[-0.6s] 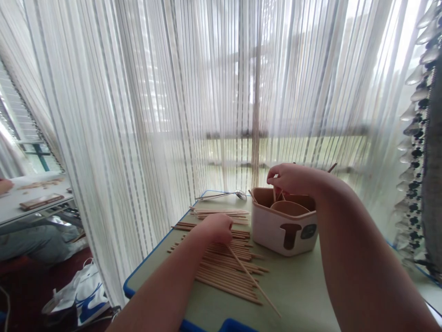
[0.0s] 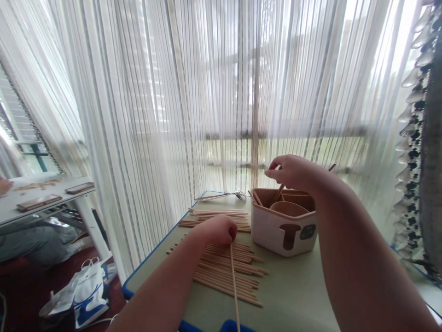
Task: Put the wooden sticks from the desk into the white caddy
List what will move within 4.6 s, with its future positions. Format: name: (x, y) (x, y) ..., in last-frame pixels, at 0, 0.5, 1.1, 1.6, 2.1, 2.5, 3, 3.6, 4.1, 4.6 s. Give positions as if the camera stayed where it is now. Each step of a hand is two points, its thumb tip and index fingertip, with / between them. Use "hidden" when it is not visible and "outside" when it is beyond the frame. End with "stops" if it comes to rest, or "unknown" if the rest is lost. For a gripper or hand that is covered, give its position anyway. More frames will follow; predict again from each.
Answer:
wooden stick: (234, 279) (263, 248) (255, 241) (229, 205) (229, 199) (229, 192) (242, 185) (246, 183) (247, 182) (259, 167)
left hand: (226, 239)/(233, 241) (233, 237)/(235, 238) (231, 220)/(232, 225) (215, 201)/(218, 208) (217, 199)/(221, 203) (219, 198)/(225, 200) (233, 203)/(237, 202) (234, 205)/(237, 207) (236, 208)/(238, 210) (239, 211)/(239, 214)
right hand: (266, 173)/(272, 175) (261, 172)/(269, 175) (258, 170)/(266, 174) (246, 177)/(253, 181) (266, 200)/(265, 199) (264, 184)/(268, 191) (262, 156)/(261, 163) (270, 159)/(261, 164) (268, 163)/(259, 166) (286, 134)/(282, 140)

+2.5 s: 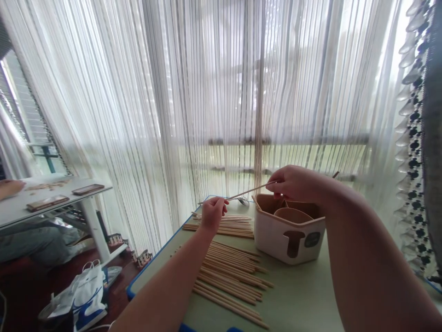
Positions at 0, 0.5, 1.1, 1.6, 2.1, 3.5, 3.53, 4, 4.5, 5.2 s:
wooden stick: (238, 195) (250, 189) (253, 188) (254, 188) (265, 173) (287, 207) (288, 207) (266, 224) (237, 213) (255, 191)
left hand: (223, 203)/(229, 205) (237, 207)/(241, 207) (238, 210)/(241, 212) (240, 213)/(242, 215) (242, 216)/(243, 219) (247, 229)/(242, 234) (247, 229)/(242, 234) (249, 232)/(244, 238) (248, 230)/(245, 235) (244, 223)/(246, 225)
right hand: (269, 189)/(272, 196) (267, 162)/(265, 168) (275, 164)/(266, 170) (272, 169)/(263, 171) (290, 141)/(286, 147) (279, 140)/(277, 158) (278, 141)/(276, 159) (236, 166)/(244, 181) (232, 172)/(239, 185) (271, 152)/(271, 165)

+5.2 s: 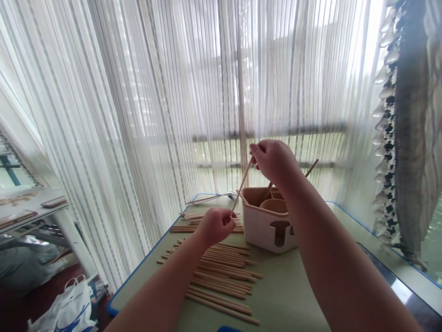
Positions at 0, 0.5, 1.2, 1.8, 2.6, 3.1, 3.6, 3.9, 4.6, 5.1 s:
wooden stick: (242, 186) (239, 178) (253, 173) (253, 193) (260, 199) stops
left hand: (232, 220)/(235, 222) (231, 205)/(231, 213) (228, 215)/(229, 207) (233, 221)/(236, 216) (234, 225)/(233, 230) stops
right hand: (253, 145)/(254, 159) (249, 147)/(249, 153) (253, 170)/(258, 173) (249, 182)/(255, 194) (246, 259)/(243, 252) (249, 259)/(248, 257) (250, 262)/(251, 260) (257, 265)/(252, 261) (256, 262)/(252, 257) (256, 260)/(253, 258)

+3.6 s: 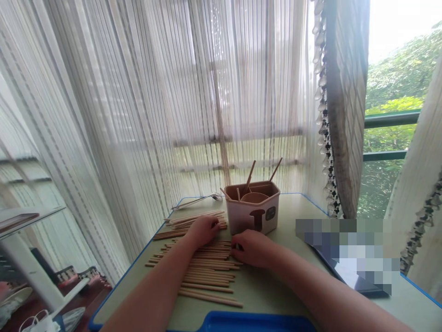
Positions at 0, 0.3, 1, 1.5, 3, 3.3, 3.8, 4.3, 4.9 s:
wooden stick: hidden hidden hidden hidden (217, 246) (218, 241) (223, 229) (225, 222) (230, 219)
left hand: (220, 225)/(218, 231) (220, 224)/(218, 231) (220, 224)/(217, 230) (220, 225)/(217, 230) (224, 229)/(221, 233) (226, 224)/(218, 234) (227, 223)/(217, 232) (221, 214)/(214, 233) (217, 217)/(212, 232)
right hand: (233, 253)/(234, 251) (239, 254)/(234, 253) (238, 253)/(235, 249) (238, 251)/(236, 249) (239, 245)/(239, 246) (238, 235)/(240, 237) (241, 223)/(244, 227) (240, 218)/(241, 220) (242, 218)/(237, 213)

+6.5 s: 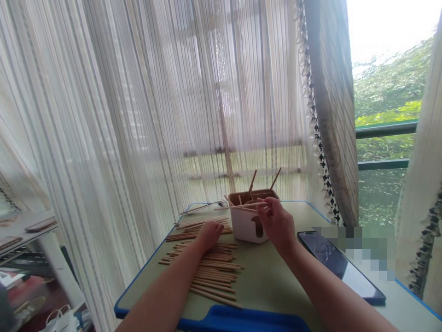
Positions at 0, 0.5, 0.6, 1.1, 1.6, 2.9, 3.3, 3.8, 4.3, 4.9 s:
wooden stick: (242, 206) (280, 226) (277, 225) (281, 215) (276, 205) (240, 210) (240, 210) hidden hidden hidden
wooden stick: hidden hidden hidden hidden hidden hidden hidden (226, 234) (234, 219) (280, 201)
left hand: (221, 224)/(217, 237) (223, 223)/(219, 236) (223, 223)/(219, 235) (222, 221)/(219, 233) (224, 223)/(220, 233) (226, 247)/(223, 246) (228, 241)/(226, 242) (228, 238)/(229, 234) (227, 234)/(228, 236) (232, 236)/(231, 232)
right hand: (260, 206)/(263, 202) (264, 202)/(259, 201) (266, 202)/(260, 194) (271, 200)/(267, 206) (255, 204)/(258, 210) (249, 216)/(248, 206) (252, 218)/(252, 208) (237, 235)/(234, 225) (249, 218)/(246, 216) (296, 198)/(292, 201)

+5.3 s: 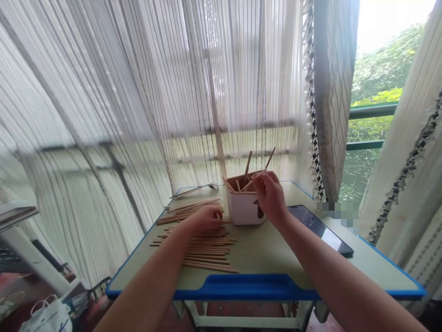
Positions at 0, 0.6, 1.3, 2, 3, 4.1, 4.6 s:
wooden stick: hidden hidden (222, 211) (230, 204) (280, 172) (243, 181) (243, 181)
left hand: (219, 222)/(222, 220) (217, 225)/(216, 223) (227, 216)/(232, 210) (226, 210)/(228, 206) (220, 223)/(227, 218) (222, 219)/(228, 215) (217, 228)/(222, 226)
right hand: (256, 180)/(254, 182) (254, 189)/(256, 178) (236, 207)/(234, 205) (241, 202)/(236, 198) (282, 174)/(279, 173) (237, 210)/(239, 212) (236, 207)/(244, 214)

